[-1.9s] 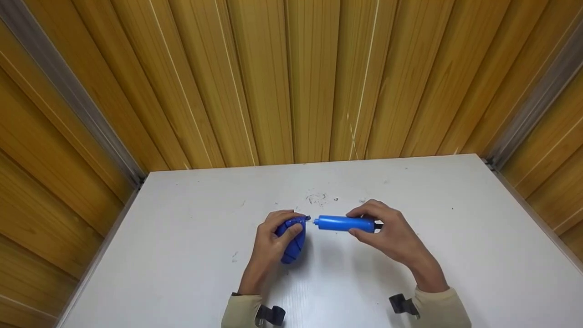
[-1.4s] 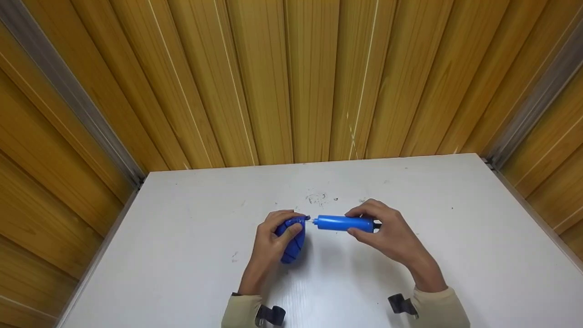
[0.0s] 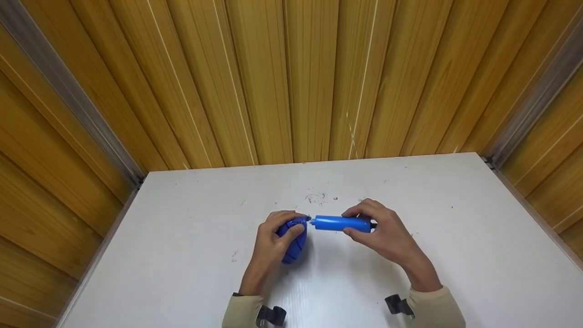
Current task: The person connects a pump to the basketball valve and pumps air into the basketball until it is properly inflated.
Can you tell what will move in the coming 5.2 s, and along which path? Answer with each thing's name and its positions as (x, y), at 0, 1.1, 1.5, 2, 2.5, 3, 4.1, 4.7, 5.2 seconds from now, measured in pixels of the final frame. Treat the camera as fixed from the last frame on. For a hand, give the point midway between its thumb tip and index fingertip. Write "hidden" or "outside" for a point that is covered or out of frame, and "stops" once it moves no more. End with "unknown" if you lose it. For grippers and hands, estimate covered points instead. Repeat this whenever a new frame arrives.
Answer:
small blue basketball: (291, 239) (293, 239) (291, 238) (279, 233) (277, 234) (277, 232) (272, 230) (268, 228) (262, 224)
blue hand pump with black plunger: (343, 224) (341, 224) (338, 223) (327, 218) (325, 220) (325, 221) (316, 222) (316, 220) (311, 220)
left hand: (309, 224) (311, 223) (308, 222) (296, 218) (295, 221) (294, 221) (295, 220) (283, 222) (275, 219)

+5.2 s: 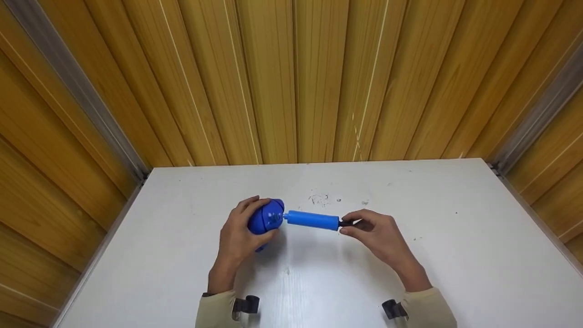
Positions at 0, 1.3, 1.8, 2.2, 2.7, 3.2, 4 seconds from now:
small blue basketball: (265, 223) (253, 231) stops
blue hand pump with black plunger: (314, 220) (306, 226) (306, 226) (306, 224) (300, 222) (304, 223) (305, 226)
left hand: (278, 218) (327, 229) (333, 229) (332, 228) (325, 223) (330, 225) (332, 229)
right hand: (346, 230) (339, 233) (342, 232) (360, 230) (383, 221) (370, 224) (342, 230)

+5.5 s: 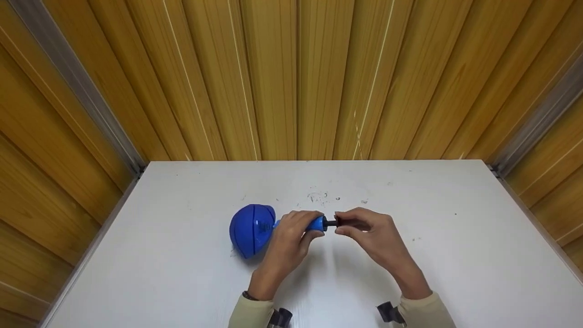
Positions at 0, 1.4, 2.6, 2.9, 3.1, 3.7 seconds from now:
right hand: (340, 227) (362, 219) (377, 220) (366, 223) (351, 223) (341, 229)

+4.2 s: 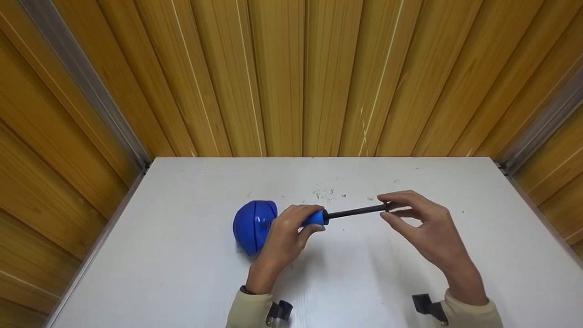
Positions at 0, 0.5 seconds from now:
right hand: (385, 213) (348, 223)

